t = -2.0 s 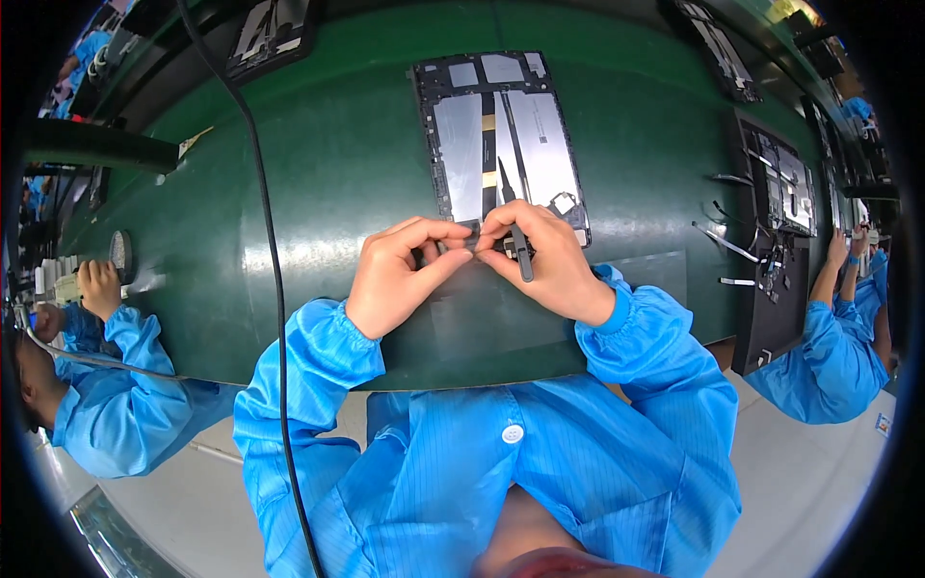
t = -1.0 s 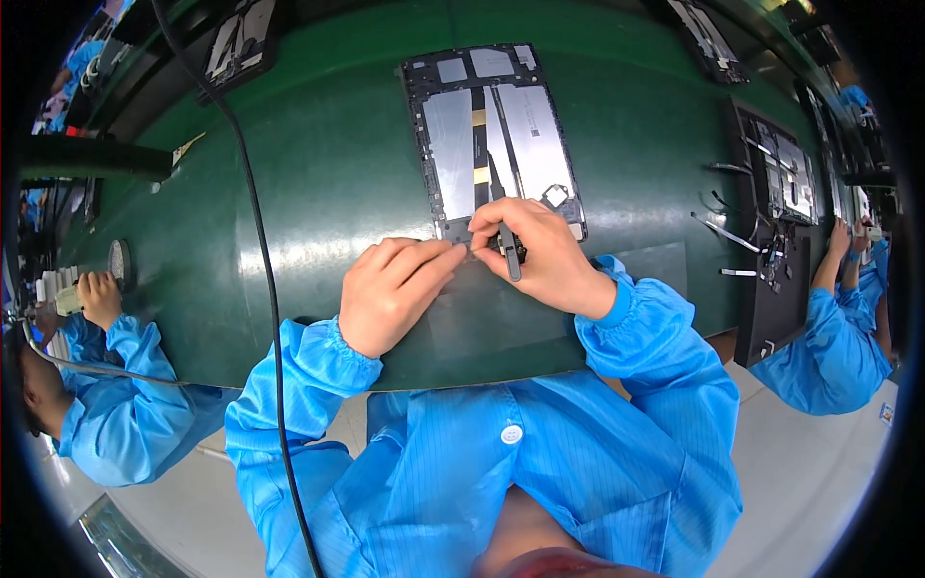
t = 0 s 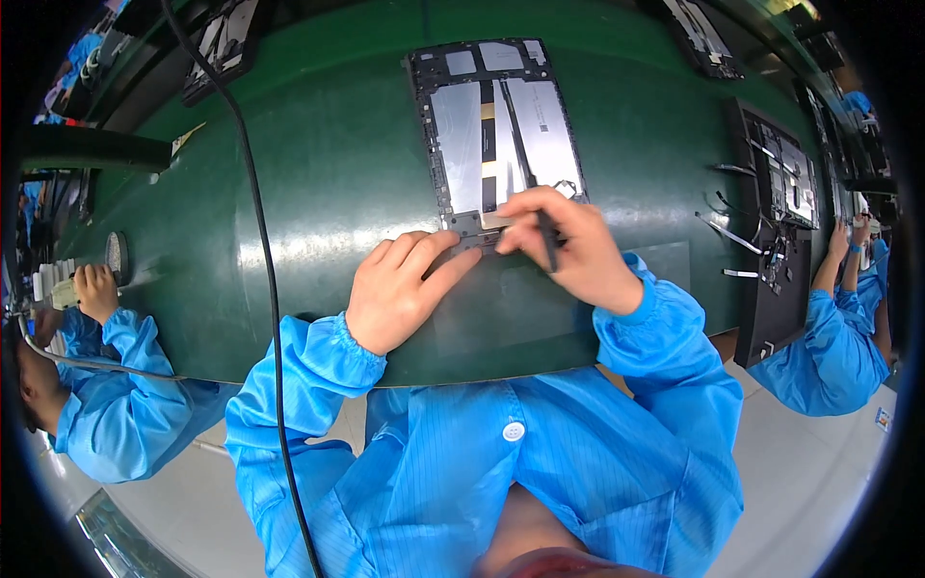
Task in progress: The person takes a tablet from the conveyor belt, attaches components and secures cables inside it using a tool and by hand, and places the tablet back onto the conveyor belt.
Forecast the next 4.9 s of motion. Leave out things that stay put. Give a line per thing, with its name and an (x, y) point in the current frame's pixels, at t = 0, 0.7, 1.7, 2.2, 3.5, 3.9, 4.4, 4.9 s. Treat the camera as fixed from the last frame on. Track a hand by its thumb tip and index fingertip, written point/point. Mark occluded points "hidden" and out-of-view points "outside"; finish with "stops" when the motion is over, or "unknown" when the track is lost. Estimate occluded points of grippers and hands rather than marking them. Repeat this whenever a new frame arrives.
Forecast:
black tweezers: (548, 240) (549, 248) (538, 258) (571, 285) (534, 201) (507, 185) stops
left hand: (439, 279)/(471, 250) (432, 278)/(473, 253) (434, 282)/(465, 256) (438, 340)/(462, 317) (441, 326)/(462, 310) (439, 279)/(456, 260) (438, 279)/(455, 261) (437, 289)/(470, 257)
right hand: (509, 240)/(502, 212) (527, 253)/(513, 238) (514, 264)/(499, 249) (551, 289)/(533, 281) (513, 196)/(520, 194) (481, 187)/(490, 187) stops

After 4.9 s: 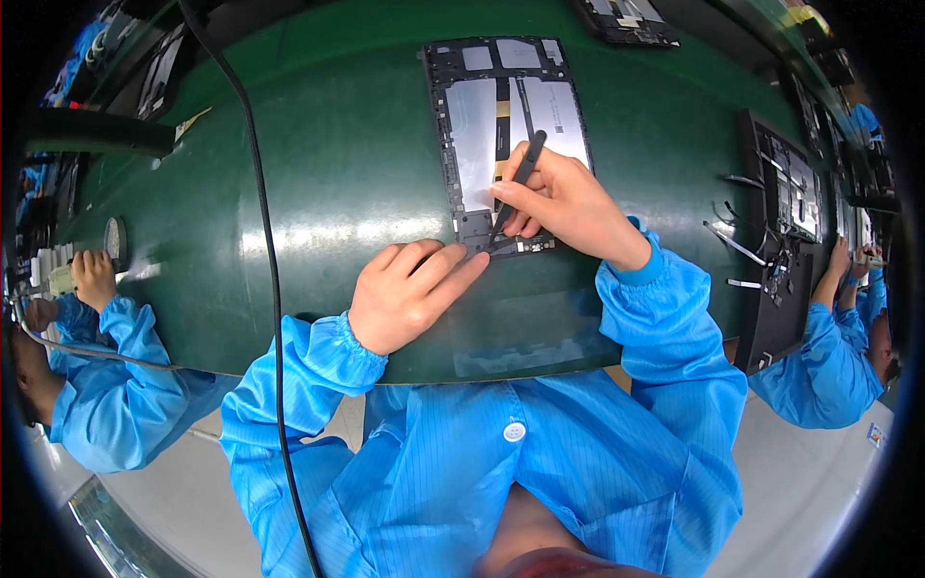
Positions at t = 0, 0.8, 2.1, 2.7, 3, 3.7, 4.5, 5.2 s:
open tablet with silver interior: (512, 139) (512, 139) (512, 139) (513, 138) (514, 135) outside stops
black tweezers: (517, 185) (557, 191) (554, 194) (561, 190) (578, 150) (594, 338) hidden hidden
left hand: (442, 287)/(478, 257) (444, 283)/(480, 255) (441, 283)/(485, 252) (461, 273)/(500, 246) (459, 278)/(482, 251) (290, 40)/(302, 15) (499, 230)/(541, 231) unknown
right hand: (496, 188)/(502, 187) (533, 197)/(545, 194) (529, 200)/(543, 196) (540, 187)/(551, 189) (584, 135)/(580, 135) (565, 363)/(569, 340) (661, 320)/(676, 314) (721, 334)/(723, 327)

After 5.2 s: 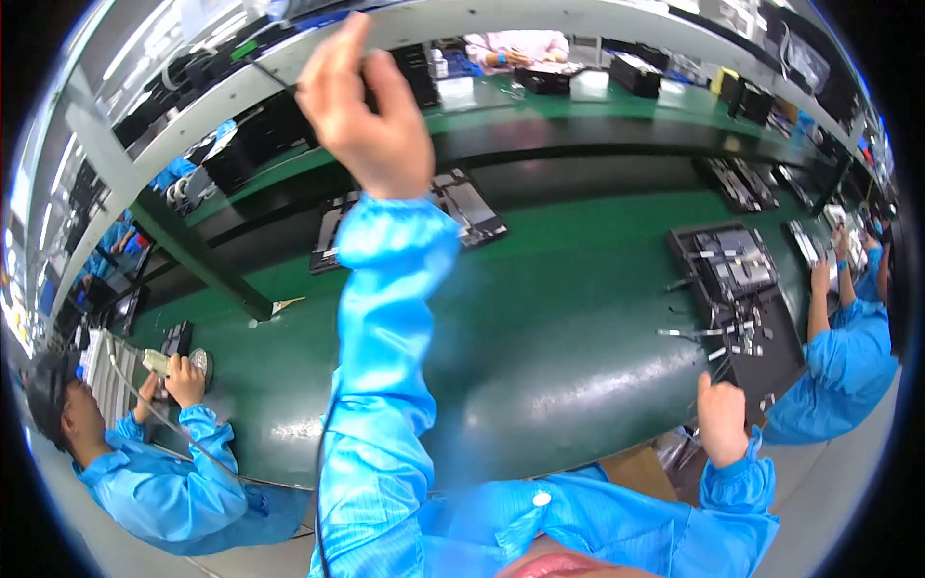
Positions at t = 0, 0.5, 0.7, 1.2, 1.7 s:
black tweezers: hidden (800, 382) (773, 376) (675, 338) (612, 326)
left hand: (380, 50)/(367, 18) (348, 11)/outside (293, 7)/outside outside outside
right hand: (708, 396)/(706, 390) (794, 362)/(792, 363) (765, 359)/(765, 361) (658, 328)/(663, 328) (597, 320)/(601, 320)

